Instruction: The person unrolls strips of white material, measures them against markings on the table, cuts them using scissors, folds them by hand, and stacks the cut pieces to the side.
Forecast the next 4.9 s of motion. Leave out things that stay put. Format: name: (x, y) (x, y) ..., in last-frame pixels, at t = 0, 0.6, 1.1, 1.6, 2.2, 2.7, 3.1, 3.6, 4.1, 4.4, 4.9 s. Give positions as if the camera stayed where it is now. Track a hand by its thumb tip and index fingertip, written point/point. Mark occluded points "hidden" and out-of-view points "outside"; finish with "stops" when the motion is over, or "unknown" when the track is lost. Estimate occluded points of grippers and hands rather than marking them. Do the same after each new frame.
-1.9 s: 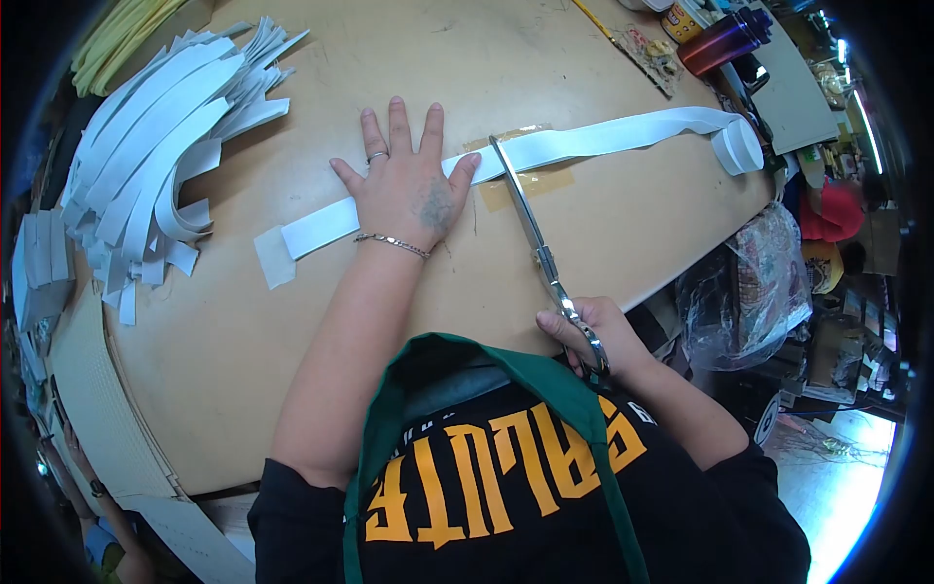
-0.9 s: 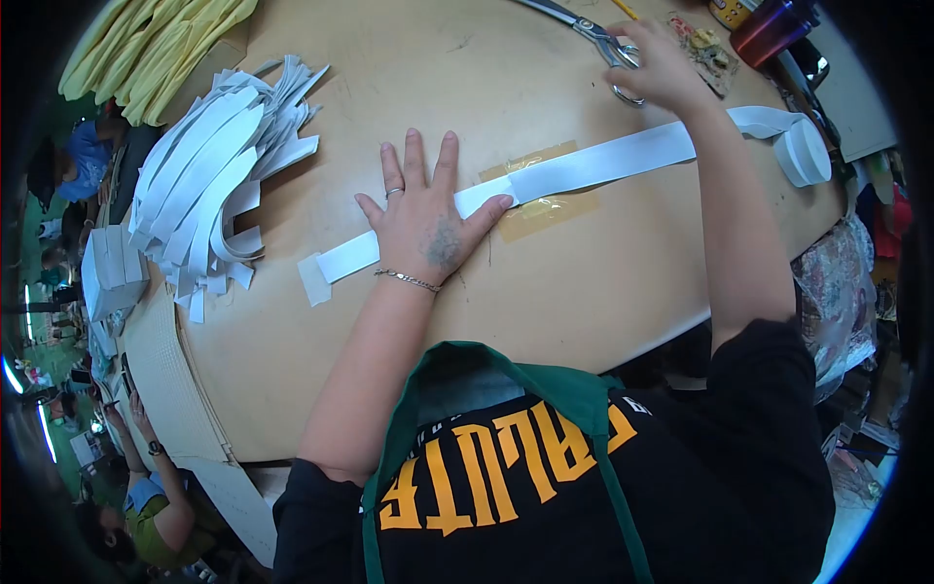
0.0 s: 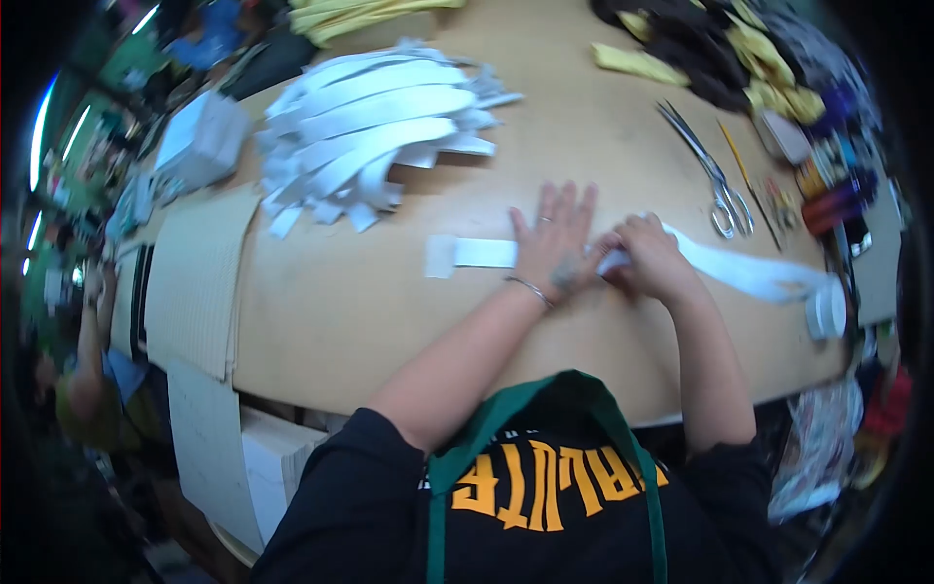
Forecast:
long white elastic band with roll: (722, 266) (736, 265) (755, 269) (767, 288) (729, 286) (709, 280) (684, 289) (619, 303) (613, 304) (627, 310) (624, 278)
short white elastic strip: (504, 254) (496, 180) (413, 110) hidden hidden hidden hidden hidden hidden hidden hidden
left hand: (613, 243)/(585, 188) (411, 169)/(414, 167) (399, 77)/(384, 43) (652, 280)/(651, 276) (429, 306)/(431, 304) (476, 281)/(481, 277) (458, 302)/(467, 294) (496, 254)/(500, 249) (509, 264)/(511, 256) (488, 259)/(490, 265) (458, 241)/(468, 251)
right hand: (615, 275)/(616, 251) (611, 259)/(617, 206) (658, 262)/(657, 232) (666, 283)/(676, 267) (788, 313)/(809, 284) (779, 308)/(805, 272) (506, 308)/(507, 289) (515, 257)/(514, 247) (517, 250)/(517, 251) (507, 268)/(514, 260) (714, 296)/(715, 269)

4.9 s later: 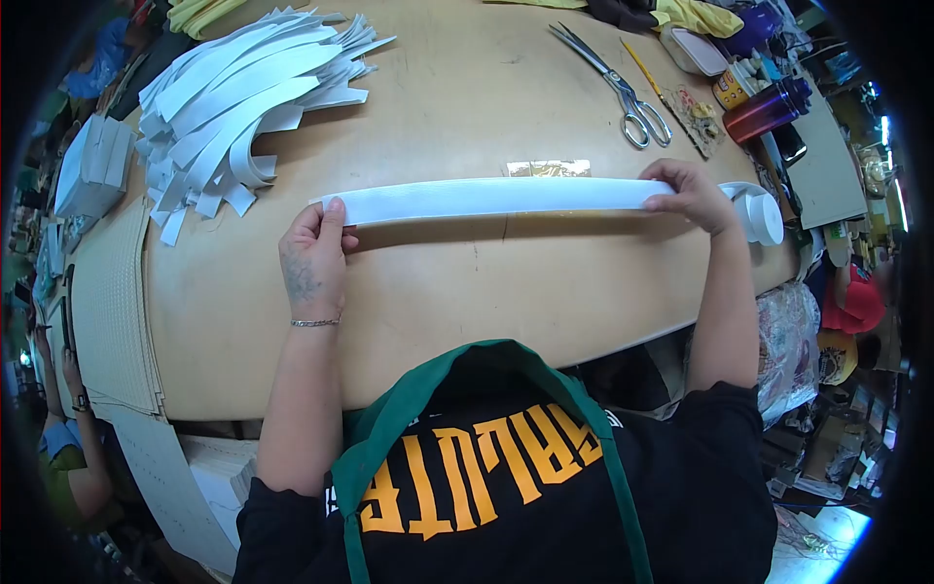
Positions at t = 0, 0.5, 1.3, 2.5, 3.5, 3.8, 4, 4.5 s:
long white elastic band with roll: (525, 196) (494, 193) (499, 193) (524, 182) (530, 186) (531, 188) (543, 187) (567, 183)
left hand: (335, 198)/(349, 206) (330, 208)/(347, 211) (289, 227)/(281, 215) (355, 244)/(357, 232) (349, 242)/(369, 221) (396, 222)/(422, 187) (519, 195)/(529, 155) (509, 181)/(507, 142)
right hand: (640, 208)/(636, 181) (359, 247)/(348, 217) (375, 225)/(367, 211) (384, 220)/(371, 193) (550, 187)/(541, 173) (549, 187)/(539, 171) (549, 189)/(541, 174) (605, 125)/(611, 112)

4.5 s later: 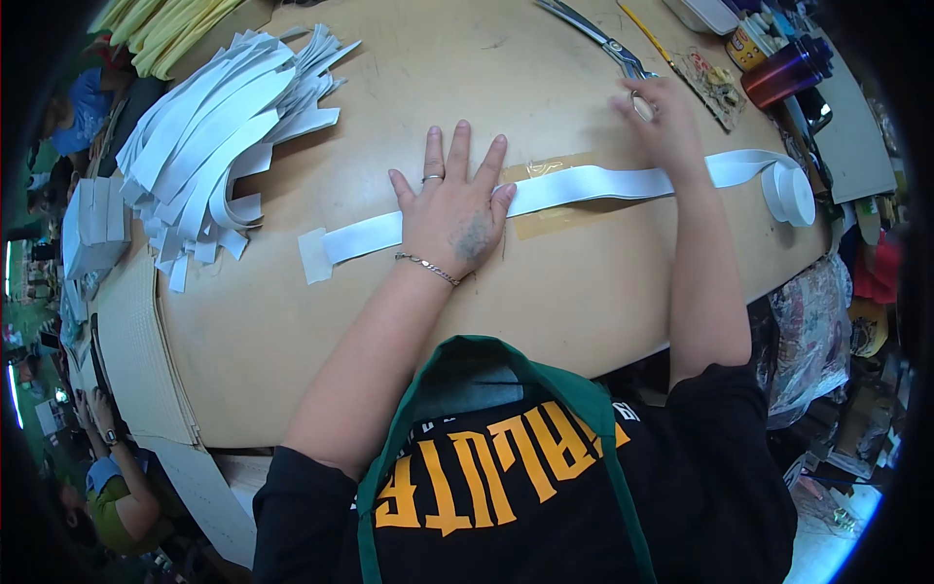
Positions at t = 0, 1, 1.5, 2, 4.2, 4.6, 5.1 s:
large metal scissors: (619, 55) (655, 60) (595, 347) (574, 303) (568, 283) (676, 192) (626, 67)
right hand: (609, 108)/(615, 91) (663, 128)/(662, 140) (587, 408)/(600, 423) (560, 354)/(575, 391) (544, 335)/(573, 376) (659, 260)/(656, 282) (626, 113)/(635, 84)

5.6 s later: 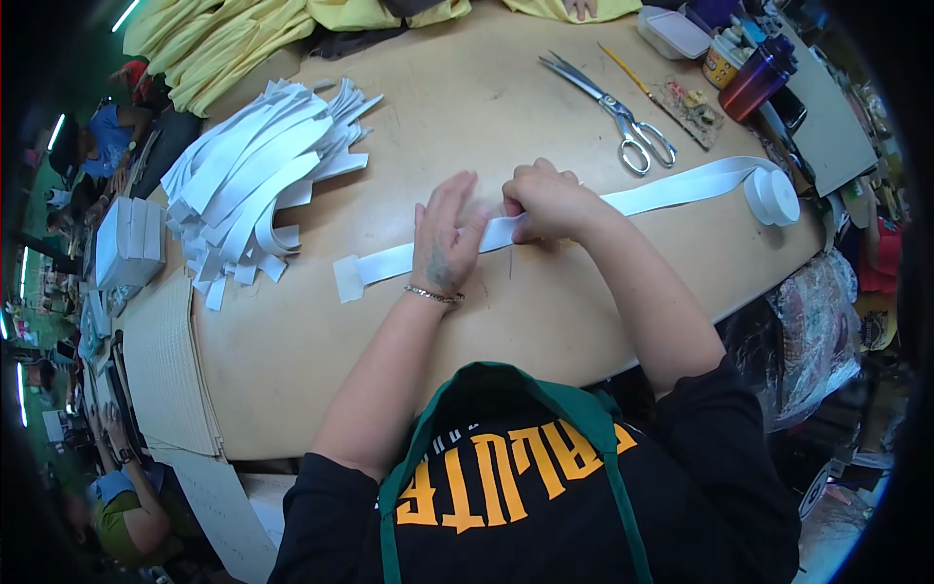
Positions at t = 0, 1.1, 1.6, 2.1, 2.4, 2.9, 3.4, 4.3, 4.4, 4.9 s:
long white elastic band with roll: (649, 194) (698, 190) (628, 218) (621, 223) (625, 214) (608, 237) (588, 257) (612, 248) (629, 240) (578, 254)
left hand: (488, 212)/(472, 175) (576, 229)/(567, 207) (433, 317)/(433, 312) (377, 337)/(377, 335) (440, 296)/(442, 291) (400, 319)/(403, 312) (407, 278)/(411, 271) (400, 316)/(400, 307) (398, 318)/(399, 312) (371, 327)/(372, 325)
right hand: (524, 239)/(520, 216) (586, 241)/(587, 219) (731, 200)/(754, 167) (718, 203)/(731, 168) (746, 198)/(754, 160) (428, 316)/(427, 286) (439, 291)/(444, 286) (470, 321)/(472, 309) (509, 305)/(512, 289) (689, 205)/(683, 175)

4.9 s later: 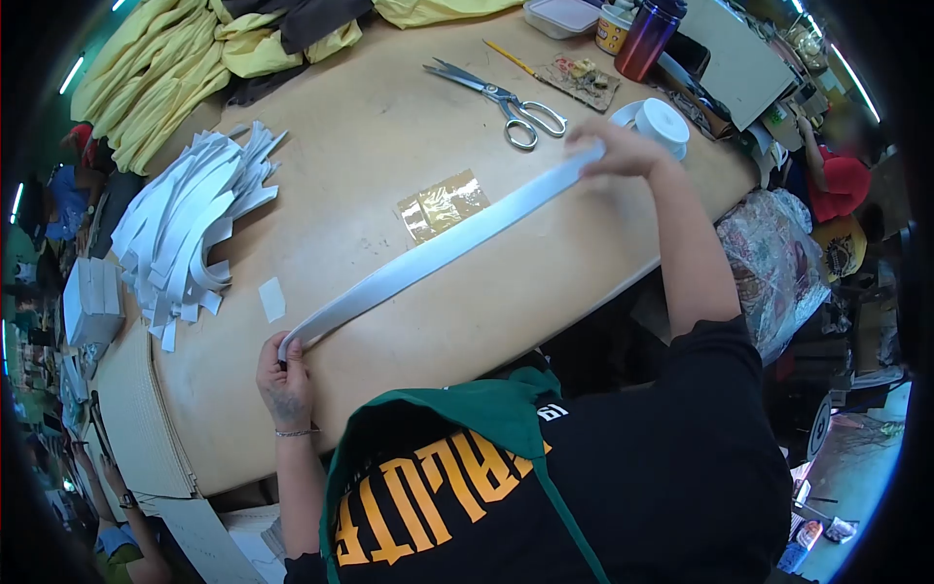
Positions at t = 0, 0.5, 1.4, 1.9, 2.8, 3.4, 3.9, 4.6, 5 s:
long white elastic band with roll: (467, 234) (480, 205) (404, 262) (402, 263) (399, 237) (369, 238) (370, 240) (377, 234) (369, 238)
left hand: (293, 338)/(296, 337) (288, 341)/(291, 338) (273, 318)/(277, 309) (281, 309)/(288, 303) (271, 289)/(281, 287) (279, 285)/(277, 270) (263, 277)/(264, 265) (284, 309)/(275, 304) (283, 310)/(276, 302)
right hand: (586, 166)/(575, 140) (651, 135)/(665, 102) (290, 317)/(303, 314) (300, 312)/(314, 314) (453, 194)/(439, 147) (298, 299)/(285, 282) (290, 291)/(278, 272) (304, 286)/(294, 280) (313, 289)/(292, 286)

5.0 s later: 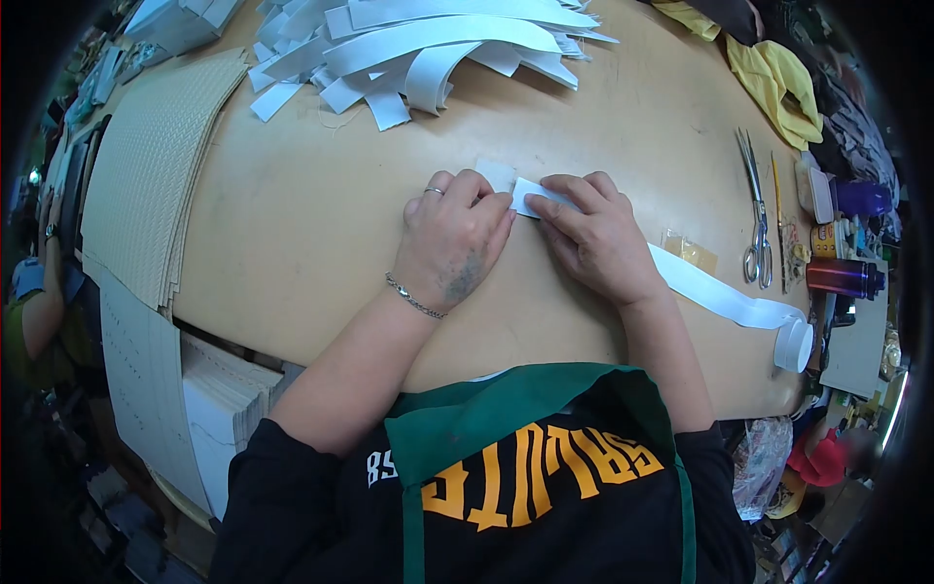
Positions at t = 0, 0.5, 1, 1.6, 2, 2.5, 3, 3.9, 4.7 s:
long white elastic band with roll: (683, 277) (678, 271) (673, 265) (667, 258) (667, 261) (664, 260) (661, 260) (725, 308) (679, 258)
left hand: (501, 216)/(503, 202) (500, 213)/(501, 195) (497, 209)/(502, 186) (498, 206)/(506, 191) (496, 202)/(504, 189) (499, 202)/(503, 188) (479, 195)/(490, 188) (503, 205)/(512, 203) (510, 227)/(523, 200)
right hand: (553, 229)/(535, 204) (541, 228)/(533, 202) (550, 226)/(541, 201) (547, 224)/(539, 198) (541, 225)/(536, 198) (545, 223)/(531, 195) (539, 224)/(531, 197) (631, 259)/(634, 201) (701, 267)/(702, 252)

